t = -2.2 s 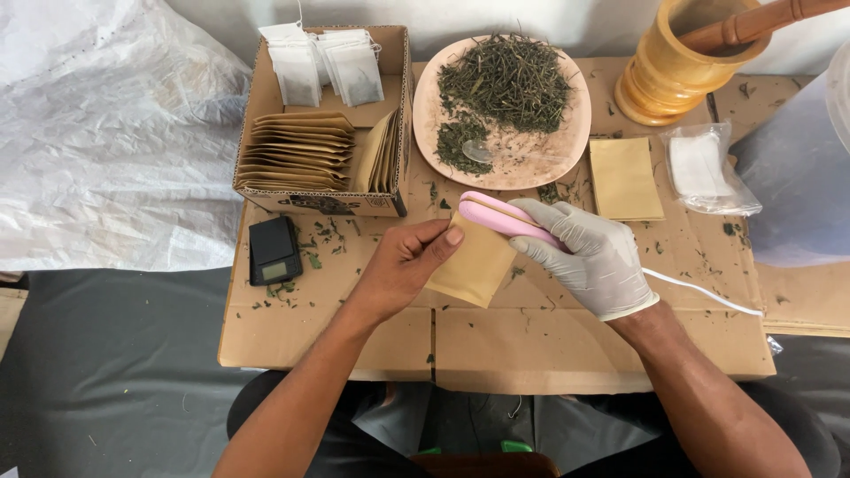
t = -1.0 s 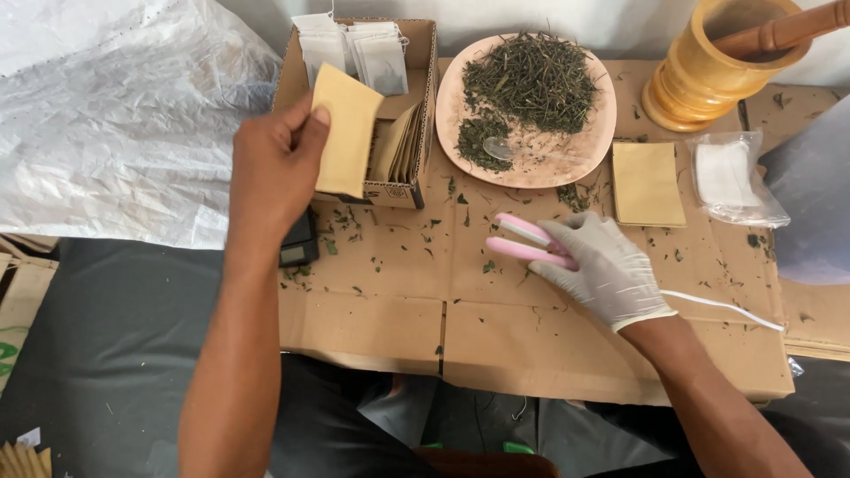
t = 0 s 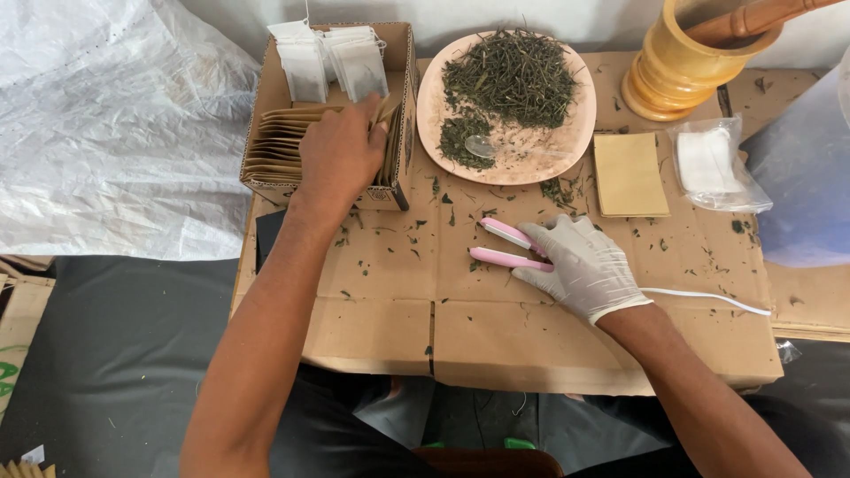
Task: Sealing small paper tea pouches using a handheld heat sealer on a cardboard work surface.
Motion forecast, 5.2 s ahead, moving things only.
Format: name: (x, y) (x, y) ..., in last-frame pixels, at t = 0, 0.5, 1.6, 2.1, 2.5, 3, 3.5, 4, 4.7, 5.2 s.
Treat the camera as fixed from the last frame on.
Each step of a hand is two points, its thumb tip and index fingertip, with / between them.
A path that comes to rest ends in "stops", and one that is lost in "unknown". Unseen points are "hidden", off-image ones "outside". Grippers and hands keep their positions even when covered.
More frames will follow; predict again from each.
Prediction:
left hand: (380, 126)/(374, 97) (387, 128)/(375, 118) (429, 100)/(381, 111) (418, 109)/(372, 112) (405, 98)/(377, 99) (358, 87)/(348, 125) (306, 71)/(307, 78) (368, 82)/(321, 67) (330, 80)/(324, 78) (330, 67)/(326, 69)
right hand: (522, 273)/(524, 235) (522, 273)/(525, 234) (522, 273)/(526, 235) (521, 272)/(526, 235) (521, 271)/(526, 234) (520, 267)/(536, 244) (517, 264)/(525, 230) (526, 256)/(530, 221) stops

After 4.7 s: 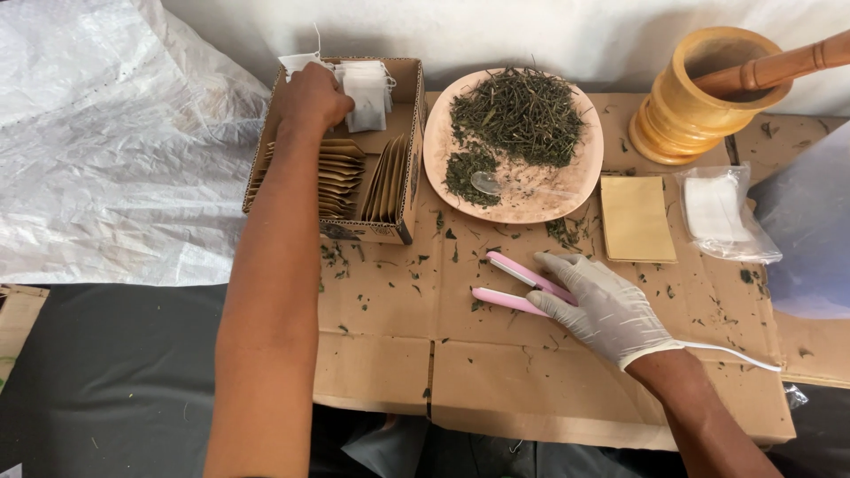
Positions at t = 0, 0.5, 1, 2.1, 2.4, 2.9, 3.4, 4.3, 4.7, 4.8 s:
pink handheld heat sealer: (525, 287) (524, 288) (524, 288) (542, 298) (542, 298) (542, 298) (542, 298) (542, 298) (542, 298) (533, 293)
white tea bag with string: hidden hidden hidden (377, 46) (500, 168) (558, 235) (561, 261) (530, 279) (492, 264) (482, 255)
left hand: (340, 108)/(334, 107) (340, 97)/(336, 98) (340, 99)/(344, 101) (357, 55)/(356, 56) (477, 179)/(479, 171) (559, 274)/(562, 261) (518, 264)/(488, 231) (523, 292)/(513, 236) (482, 270)/(474, 212) (472, 266)/(463, 208)
right hand: (535, 296)/(538, 261) (535, 297)/(536, 261) (535, 299)/(536, 264) (539, 286)/(543, 250) (585, 241)/(584, 229) (540, 263)/(560, 230) (587, 248)/(575, 236) (548, 264)/(555, 220) (541, 290)/(557, 254) (532, 328)/(547, 271)

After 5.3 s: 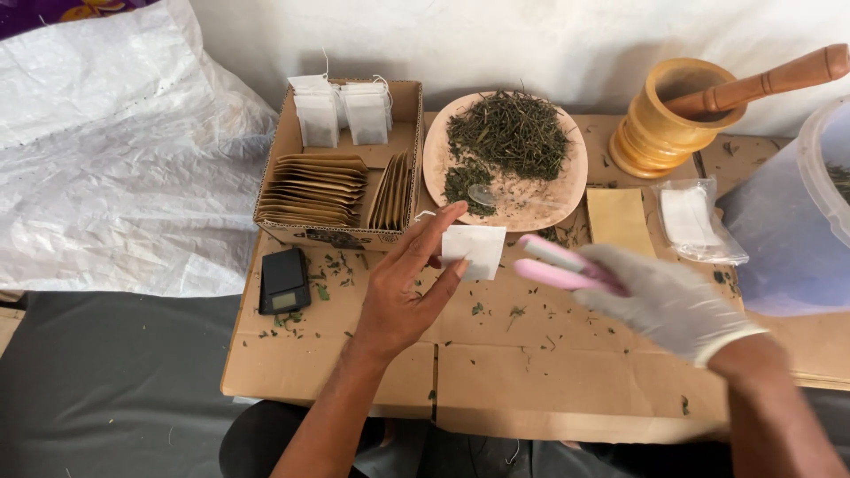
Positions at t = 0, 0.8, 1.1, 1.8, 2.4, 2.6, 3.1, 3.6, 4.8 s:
pink handheld heat sealer: (568, 270) (554, 285) (551, 284) (549, 285) (548, 286) (545, 286) (543, 293) (536, 290) (523, 279)
white tea bag with string: (473, 251) (532, 290) (530, 295) (531, 297) (530, 298) (531, 298) (520, 288) (512, 289) (505, 277)
left hand: (464, 263)/(457, 208) (517, 297)/(528, 255) (517, 294)/(524, 252) (516, 293)/(522, 253) (515, 294)/(522, 253) (516, 294)/(523, 250) (515, 310)/(516, 264) (505, 308)/(505, 269) (498, 291)/(499, 257)
right hand: (581, 297)/(580, 274) (568, 314)/(553, 263) (561, 307)/(548, 265) (559, 305)/(548, 271) (557, 307)/(543, 270) (556, 307)/(544, 271) (562, 317)/(545, 272) (551, 311)/(542, 264) (528, 293)/(531, 261)

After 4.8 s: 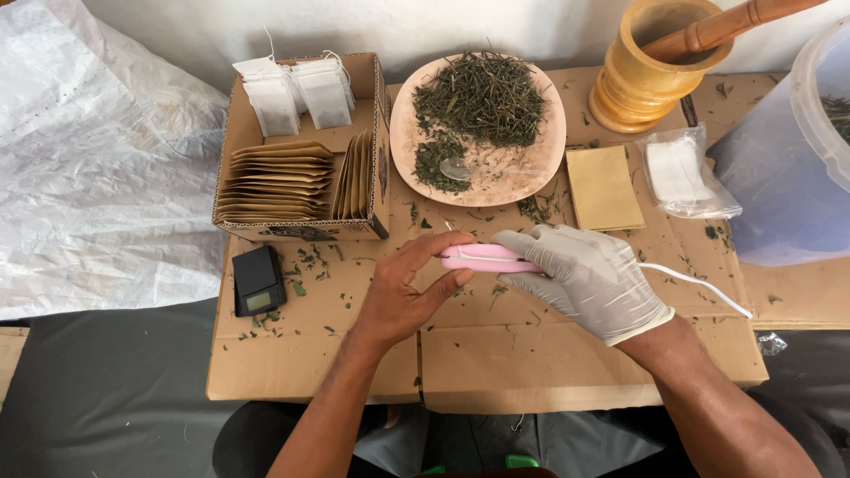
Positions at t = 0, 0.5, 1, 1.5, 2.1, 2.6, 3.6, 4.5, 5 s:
pink handheld heat sealer: (494, 259) (499, 242) (496, 244) (493, 244) (496, 243) (503, 236) (498, 239) stops
left hand: (469, 275)/(468, 238) (459, 258)/(420, 190) (484, 267)/(480, 244) (475, 262)/(469, 252) (481, 263)/(472, 246) (459, 247)/(469, 243) (469, 257)/(468, 251) stops

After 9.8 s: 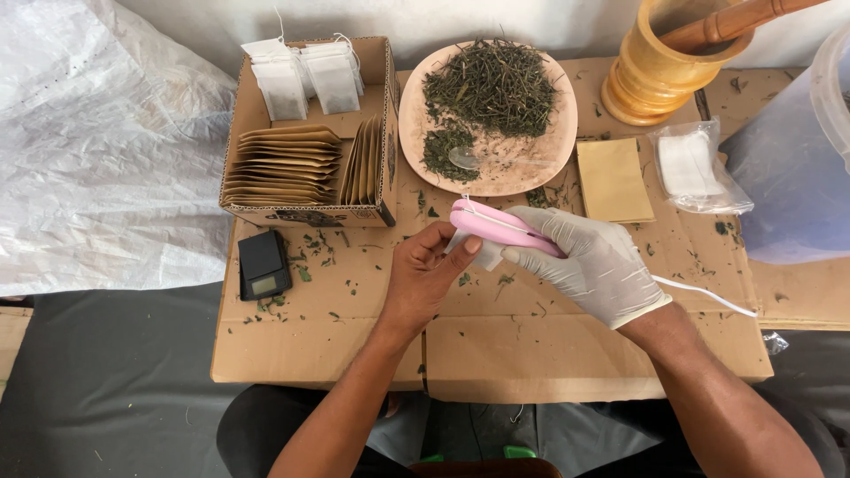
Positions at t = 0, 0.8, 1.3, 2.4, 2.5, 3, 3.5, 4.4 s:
white tea bag with string: (478, 250) (478, 249) (478, 248) (478, 250) (478, 250) (478, 252) (468, 243) (413, 201)
left hand: (480, 240)/(480, 237) (483, 241)/(481, 240) (483, 239)/(480, 240) (478, 240)/(477, 240) (479, 242)/(478, 241) (480, 242)/(477, 242) (467, 233)/(467, 235) (397, 206)/(404, 203)
right hand: (506, 254)/(512, 214) (505, 255)/(509, 215) (503, 254)/(508, 215) (498, 251)/(499, 222) (500, 247)/(500, 218) (499, 248)/(500, 218) (499, 254)/(502, 213) (499, 270)/(498, 224)

